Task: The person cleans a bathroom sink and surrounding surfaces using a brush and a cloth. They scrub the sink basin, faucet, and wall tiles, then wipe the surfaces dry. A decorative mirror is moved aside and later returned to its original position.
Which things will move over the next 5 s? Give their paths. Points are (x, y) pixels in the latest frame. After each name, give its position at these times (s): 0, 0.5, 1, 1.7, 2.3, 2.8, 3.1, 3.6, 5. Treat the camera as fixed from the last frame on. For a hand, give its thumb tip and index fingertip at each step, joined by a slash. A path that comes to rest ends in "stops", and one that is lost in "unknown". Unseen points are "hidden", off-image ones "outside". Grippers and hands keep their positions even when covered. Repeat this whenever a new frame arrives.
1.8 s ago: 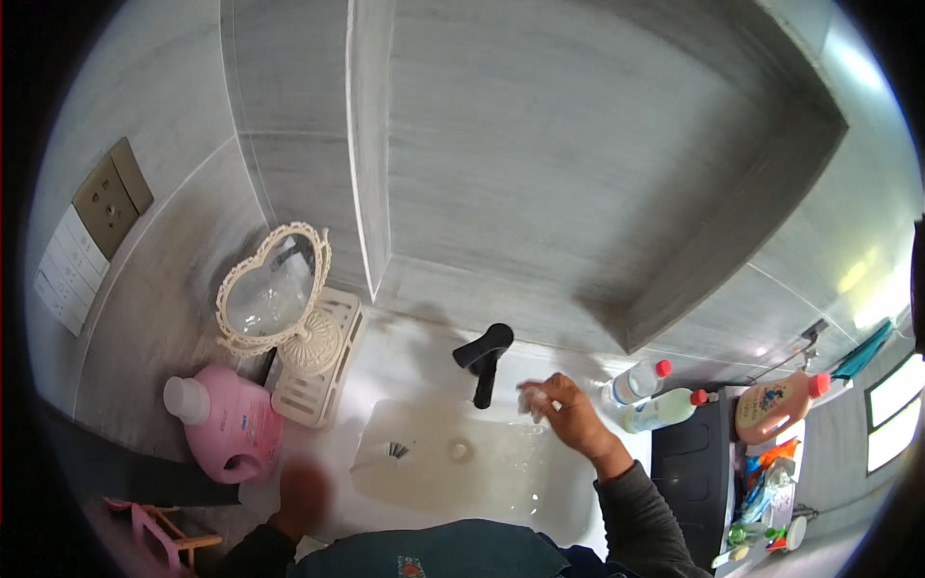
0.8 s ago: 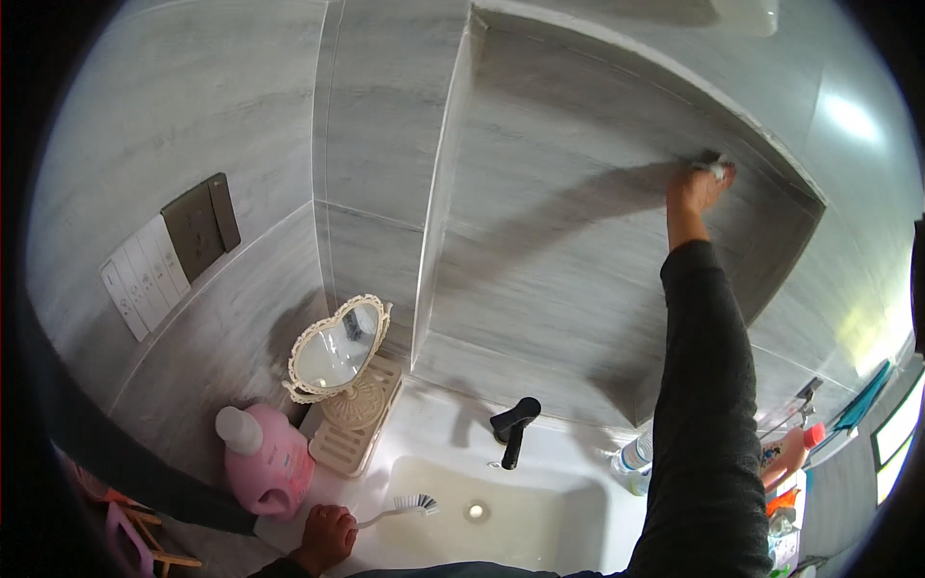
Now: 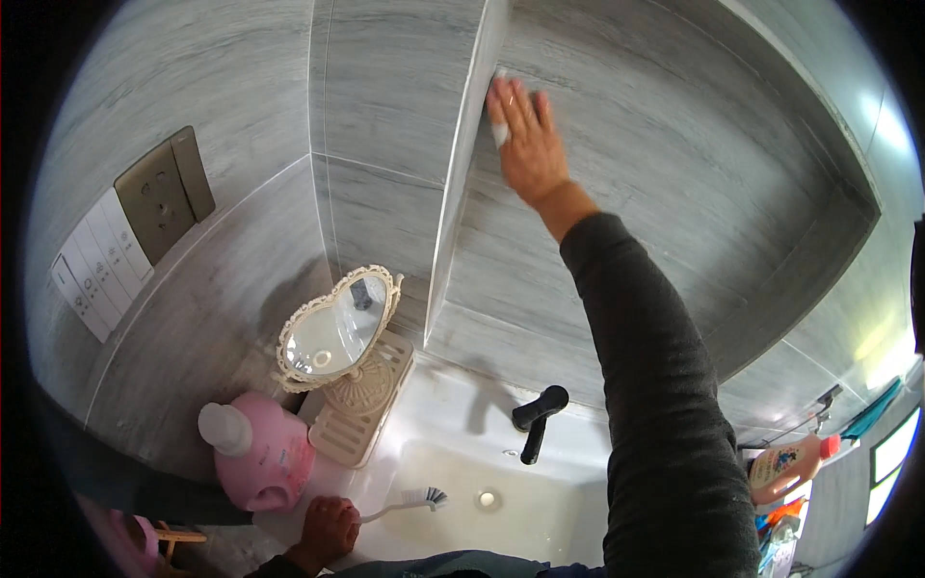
small white cloth: (500, 116) (714, 199) (692, 326) (590, 260) (452, 311) (514, 330) (582, 351) (560, 319) (457, 386)
white long-handled brush with grey bristles: (416, 503) (413, 501) (413, 501) (409, 510) (418, 527) (411, 515) (414, 509) (414, 511) (422, 509)
left hand: (359, 524)/(357, 519) (351, 521)/(350, 513) (350, 521)/(348, 508) (345, 526)/(342, 516) (331, 524)/(325, 518) (348, 531)/(352, 519) (349, 528)/(353, 517) stops
right hand: (512, 135)/(498, 95) (707, 203)/(725, 172) (672, 307)/(675, 309) (589, 269)/(582, 239) (469, 323)/(450, 307) (531, 341)/(514, 329) (587, 361)/(584, 355) (568, 320)/(557, 316) (462, 371)/(454, 368)

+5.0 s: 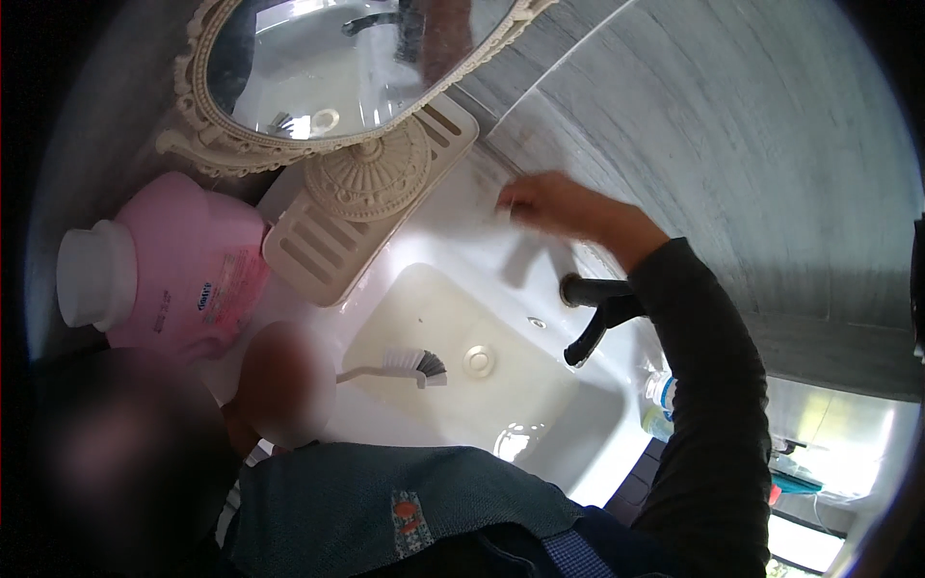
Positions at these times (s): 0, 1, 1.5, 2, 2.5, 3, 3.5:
small white cloth: (504, 211) (532, 102) (626, 196) (656, 144) (659, 165) (661, 184) (702, 225)
white long-handled brush with grey bristles: (400, 368) (395, 373) (392, 365) (386, 364) (388, 365) (393, 357) (398, 349)
right hand: (521, 193)/(510, 184) (544, 120)/(534, 107) (633, 217)/(627, 195) (661, 174)/(657, 152) (732, 76)/(732, 61) (671, 202)/(665, 185) (697, 233)/(716, 226)

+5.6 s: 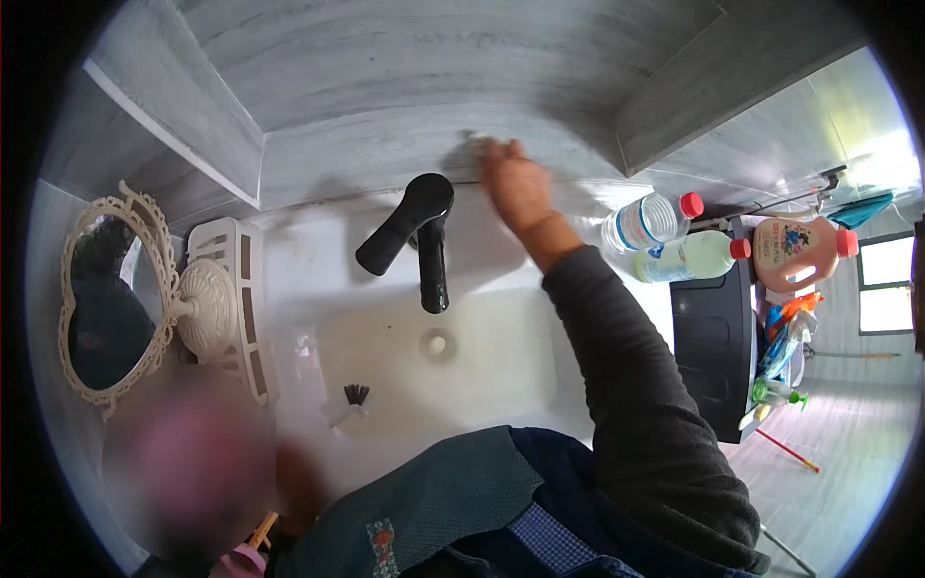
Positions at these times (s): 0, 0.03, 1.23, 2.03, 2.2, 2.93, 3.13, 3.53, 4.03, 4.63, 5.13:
small white cloth: (478, 144) (505, 143) (324, 125) hidden hidden (589, 130) (539, 123) (476, 353) (572, 428) (563, 429) (519, 443)
white long-handled brush with grey bristles: (348, 409) (349, 409) (363, 412) (361, 394) (359, 392) (356, 382) (354, 386) (346, 381) (267, 332) (313, 328) (250, 270)
left hand: (310, 462)/(302, 450) (310, 461)/(302, 449) (313, 463)/(304, 452) (284, 452)/(279, 440) (287, 456)/(281, 443) (299, 443)/(286, 430) (297, 448)/(288, 437) (310, 443)/(301, 435) (300, 423)/(295, 417) (323, 403)/(316, 406) (247, 326)/(228, 305)
right hand: (477, 164)/(472, 149) (508, 164)/(506, 150) (365, 137)/(354, 125) (590, 125)/(592, 125) (589, 130)/(593, 129) (582, 145)/(582, 137) (551, 141)/(550, 129) (505, 320)/(492, 307) (581, 403)/(577, 392) (577, 407)/(574, 398) (534, 391)/(525, 377)

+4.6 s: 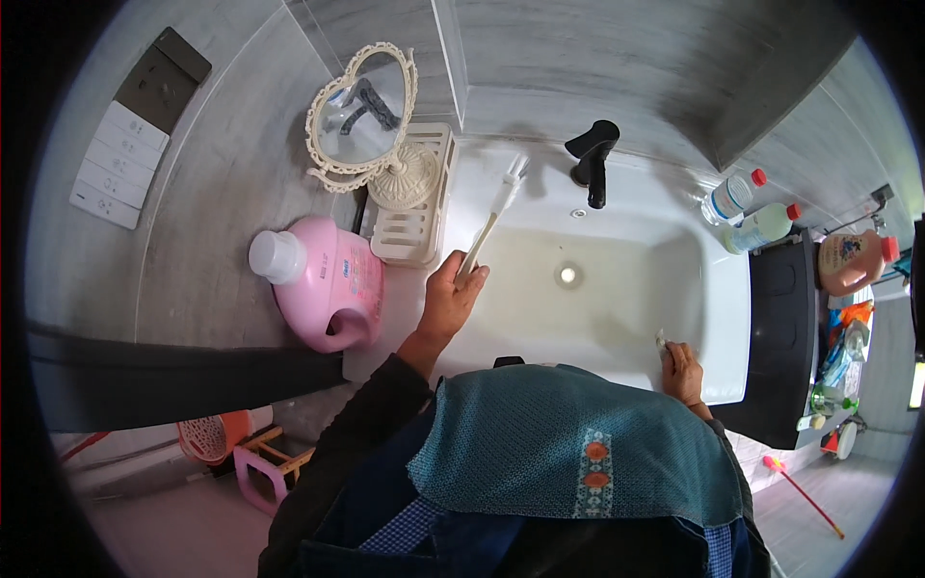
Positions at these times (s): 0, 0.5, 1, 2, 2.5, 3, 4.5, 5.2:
small white cloth: (662, 342) (628, 328) (633, 330) (643, 332) stops
white long-handled brush with grey bristles: (500, 202) (453, 160) (425, 125) (370, 127) (379, 147) (415, 134) (413, 161) (423, 172)
ornate heart-shaped mirror: (361, 117) (361, 117) (360, 113) (211, 127) (242, 115) (309, 96) (349, 159) (358, 157)
cream slotted plastic basket: (413, 198) (413, 198) (413, 198) (475, 154) (586, 83) (518, 102) (532, 101) (532, 101)
pale green bottle with red cap: (760, 227) (760, 227) (760, 227) (760, 227) (760, 227) (760, 227) (760, 227) (790, 231)
left hand: (485, 264)/(473, 270) (434, 200)/(422, 181) (412, 167)/(402, 153) (361, 227)/(349, 190) (380, 224)/(364, 196) (394, 213)/(372, 186) (396, 198)/(388, 185) (402, 209)/(396, 196)
right hand: (667, 355)/(666, 346) (639, 321)/(633, 308) (449, 249)/(460, 249) (541, 207)/(522, 191) (647, 119)/(637, 110) (571, 125)/(565, 105) (733, 288)/(746, 274) (786, 217)/(809, 208)

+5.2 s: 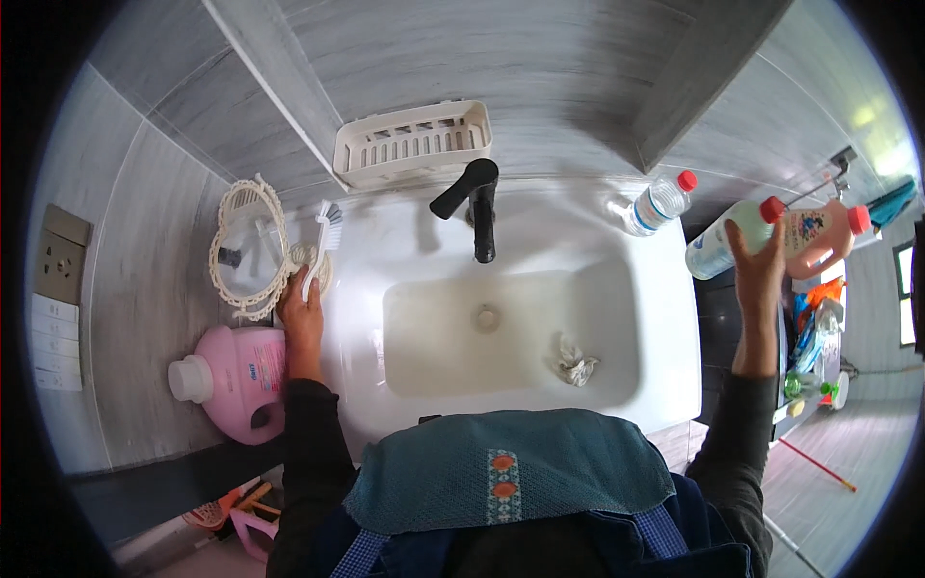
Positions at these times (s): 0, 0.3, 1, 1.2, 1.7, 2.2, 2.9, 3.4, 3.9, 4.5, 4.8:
white long-handled brush with grey bristles: (321, 241) (321, 248) (318, 265) (311, 234) (362, 78) (402, 91) (412, 132) (412, 127) stops
pale green bottle with red cap: (731, 238) (586, 115) (507, 104) stops
clear water bottle with red cap: (658, 204) (658, 204) (658, 204) (658, 204) (636, 189) (598, 117) (547, 106) stops
left hand: (311, 281)/(304, 268) (312, 291)/(303, 275) (309, 302)/(301, 288) (316, 285)/(310, 273) (347, 140)/(350, 126) (374, 131)/(377, 123) (352, 130)/(368, 113) (358, 108)/(367, 92) (356, 351)/(363, 333) (389, 390)/(385, 390) (396, 390)/(392, 390)
right hand: (726, 221)/(754, 203) (591, 108)/(604, 84) (543, 147)/(582, 90) (670, 170)/(701, 134) (657, 164)/(663, 154) (603, 93)/(607, 77) (627, 208)/(629, 191) (740, 331)/(742, 325) (752, 413)/(755, 412) (814, 363)/(826, 369) (823, 368)/(832, 368)

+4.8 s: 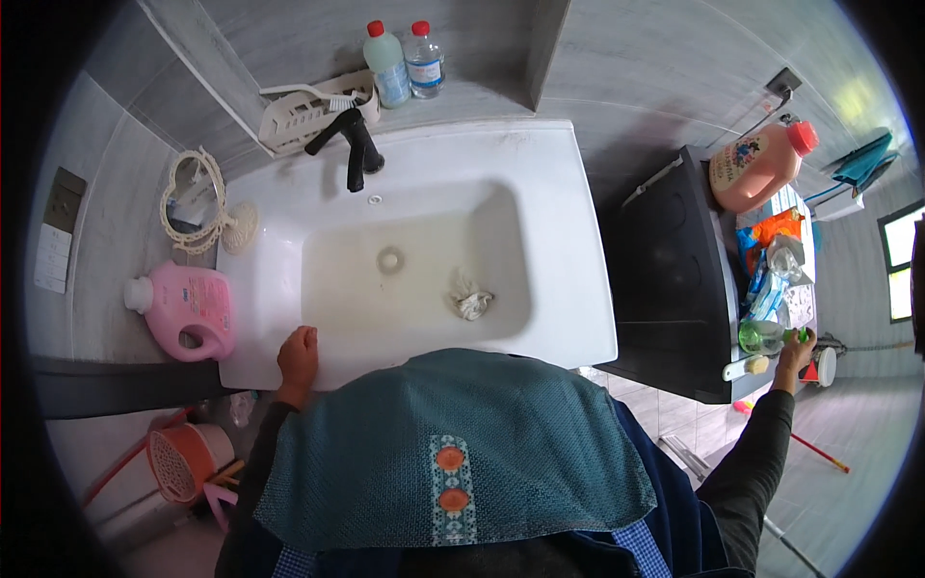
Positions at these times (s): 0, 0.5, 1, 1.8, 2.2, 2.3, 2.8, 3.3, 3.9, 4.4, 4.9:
green pump bottle: (766, 337) (771, 303) (737, 262) (762, 337) stops
white scrub brush with yellow bristles: (747, 367) (747, 367) (747, 367) (747, 367) (747, 367) (747, 367) (744, 369) (735, 372) (388, 226) (287, 109) (292, 115)
left hand: (310, 333)/(308, 335) (314, 336)/(311, 334) (305, 333)/(306, 334) (317, 354)/(312, 342) (318, 349)/(315, 342) (314, 340)/(312, 339) (304, 322)/(303, 321) (304, 323)/(305, 320) (392, 235)/(402, 215) (283, 115)/(288, 108) (289, 110)/(292, 105)
right hand: (792, 326)/(803, 325) (817, 288)/(823, 283) (788, 244)/(794, 236) (796, 330)/(809, 322) (765, 273)/(779, 260) (692, 270)/(703, 250) (722, 359)/(734, 382) (715, 384)/(717, 374) (480, 300)/(481, 280) (559, 315)/(567, 288) (566, 314)/(568, 289)

